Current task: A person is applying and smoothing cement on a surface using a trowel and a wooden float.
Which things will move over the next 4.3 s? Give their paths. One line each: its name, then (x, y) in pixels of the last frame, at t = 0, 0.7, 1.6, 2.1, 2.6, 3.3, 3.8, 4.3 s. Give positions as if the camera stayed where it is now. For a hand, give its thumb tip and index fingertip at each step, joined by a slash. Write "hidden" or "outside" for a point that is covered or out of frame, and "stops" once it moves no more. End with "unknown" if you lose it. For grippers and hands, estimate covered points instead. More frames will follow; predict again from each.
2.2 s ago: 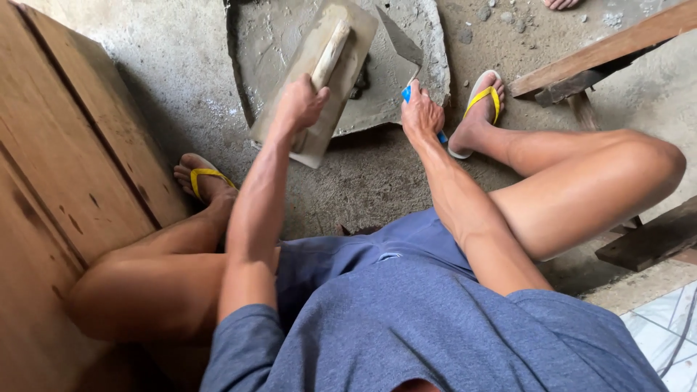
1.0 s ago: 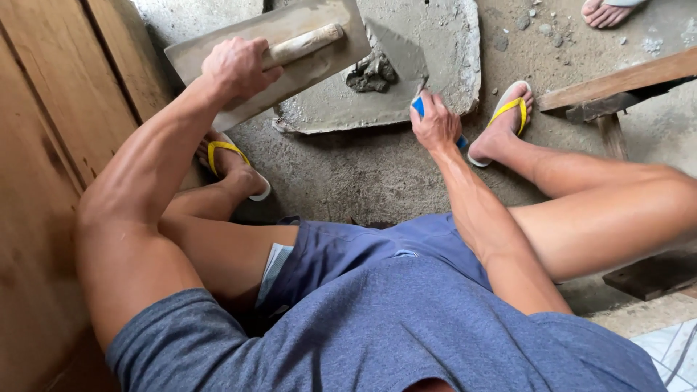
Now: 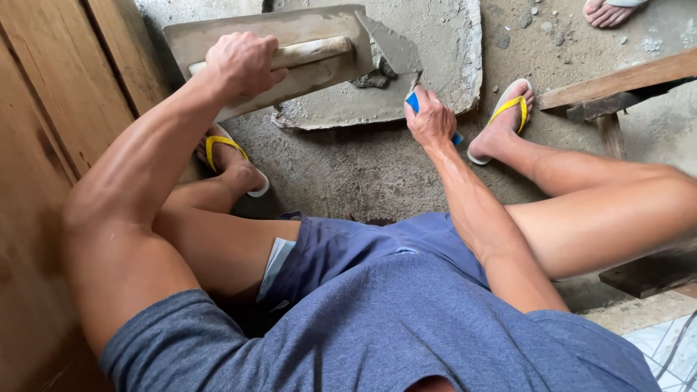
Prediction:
rectangular float with wooden handle: (270, 59) (256, 45) (258, 50) (266, 54) (272, 58) (263, 56) (271, 64) (280, 72)
pointed trowel with blue handle: (405, 65) (404, 68) (406, 69) (418, 62) (413, 62) (400, 69) (377, 72) (359, 69)
left hand: (288, 70)/(265, 55) (274, 57)/(252, 45) (277, 64)/(254, 49) (284, 71)/(261, 53) (288, 82)/(265, 62) (284, 79)/(267, 56) (294, 68)/(271, 79) (302, 82)/(284, 90)
right hand: (407, 101)/(415, 89) (409, 105)/(418, 93) (413, 105)/(418, 91) (416, 98)/(425, 83) (415, 99)/(424, 87) (416, 105)/(421, 87) (395, 99)/(398, 89) (376, 99)/(384, 83)

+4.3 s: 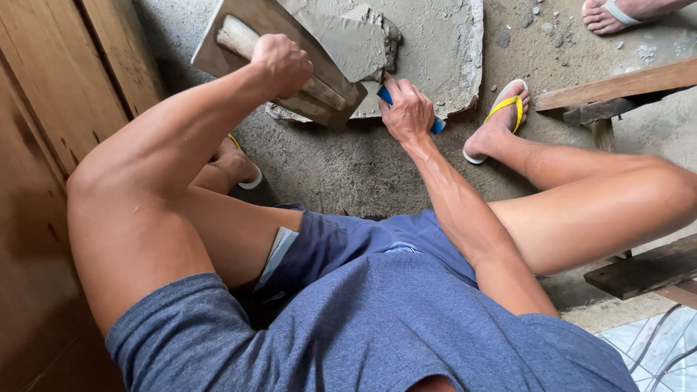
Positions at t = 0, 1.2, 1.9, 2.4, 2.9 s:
rectangular float with wooden handle: (279, 60) (271, 73) (279, 74) stops
pointed trowel with blue handle: (362, 61) (388, 51) (440, 3) outside (378, 27)
left hand: (302, 72)/(283, 79) (275, 76)/(262, 85) (280, 84)/(270, 88) (291, 84)/(280, 86) (287, 86)/(275, 88)
right hand: (378, 93)/(386, 77) (367, 93)/(380, 90) (398, 57)/(416, 50) (386, 68)/(406, 59) (414, 49)/(418, 31)

